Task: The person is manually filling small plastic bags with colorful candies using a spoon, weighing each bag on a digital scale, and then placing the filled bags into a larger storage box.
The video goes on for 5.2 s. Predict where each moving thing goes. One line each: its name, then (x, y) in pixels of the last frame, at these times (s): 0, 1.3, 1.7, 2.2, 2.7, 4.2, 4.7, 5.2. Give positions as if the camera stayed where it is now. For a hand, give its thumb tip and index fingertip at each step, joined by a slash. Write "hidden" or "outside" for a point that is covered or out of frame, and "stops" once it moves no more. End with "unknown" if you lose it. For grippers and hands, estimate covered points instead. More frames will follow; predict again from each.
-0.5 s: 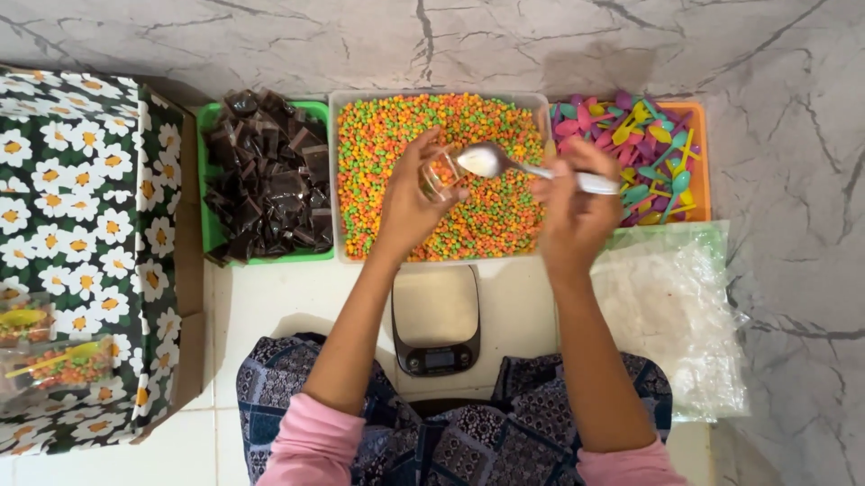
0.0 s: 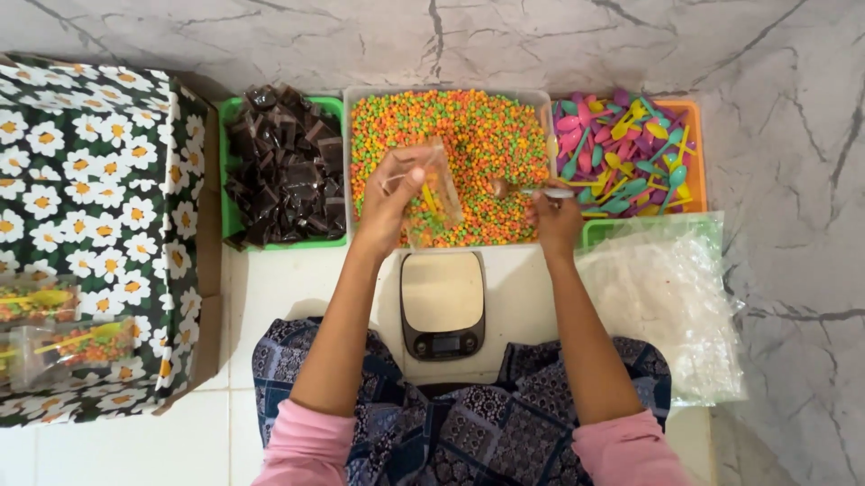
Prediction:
small clear bag of candies with yellow spoon: (430, 193) (432, 336) (425, 348) (425, 348) (428, 322) (172, 234) (199, 300) outside
dark chocolate sachet: hidden hidden hidden hidden hidden hidden (217, 250) (324, 462)
left hand: (421, 171)/(424, 154) (354, 406)/(352, 386) (363, 394)/(361, 373) (370, 394)/(367, 372) (379, 375)/(375, 350) (260, 203)/(245, 200) (200, 246)/(196, 240) (297, 438)/(304, 439)
right hand: (536, 192)/(547, 183) (467, 333)/(483, 304) (492, 344)/(499, 326) (490, 334)/(493, 320) (461, 306)/(470, 298) (270, 217)/(267, 215) (304, 263)/(297, 262) (385, 442)/(382, 445)

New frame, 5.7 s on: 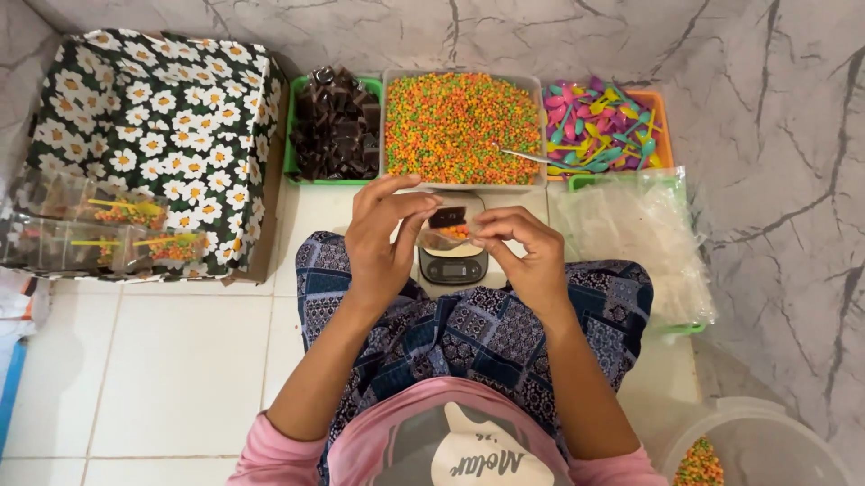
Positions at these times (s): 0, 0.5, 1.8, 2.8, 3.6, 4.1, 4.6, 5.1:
small clear bag of candies with yellow spoon: (451, 232) (458, 237) (465, 268) (460, 235) (454, 201) (460, 187) (450, 185) (453, 184)
left hand: (430, 204)/(437, 202) (448, 219)/(451, 214) (452, 240)/(474, 224) (461, 230)/(456, 220) (451, 217)/(444, 202) (463, 212)/(456, 196) (452, 209)/(448, 199) (464, 214)/(454, 207)
right hand: (471, 237)/(477, 233) (475, 232)/(480, 229) (489, 252)/(455, 253) (475, 224)/(485, 209) (466, 216)/(494, 203) (476, 207)/(504, 196) (471, 208)/(498, 208) (469, 210)/(502, 211)

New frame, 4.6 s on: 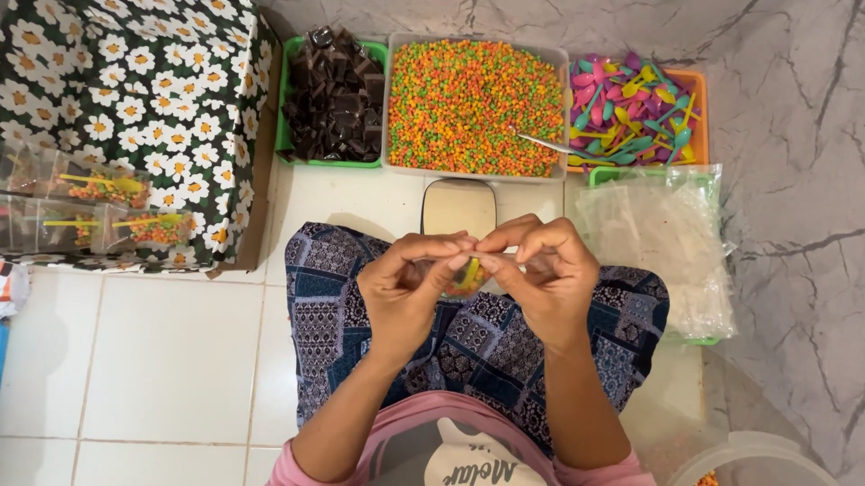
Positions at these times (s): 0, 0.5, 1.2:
left hand: (463, 259)/(459, 250) (477, 262)/(466, 256) (480, 253)/(467, 243)
right hand: (486, 257)/(519, 261) (483, 259)/(524, 265) (502, 242)/(530, 243)

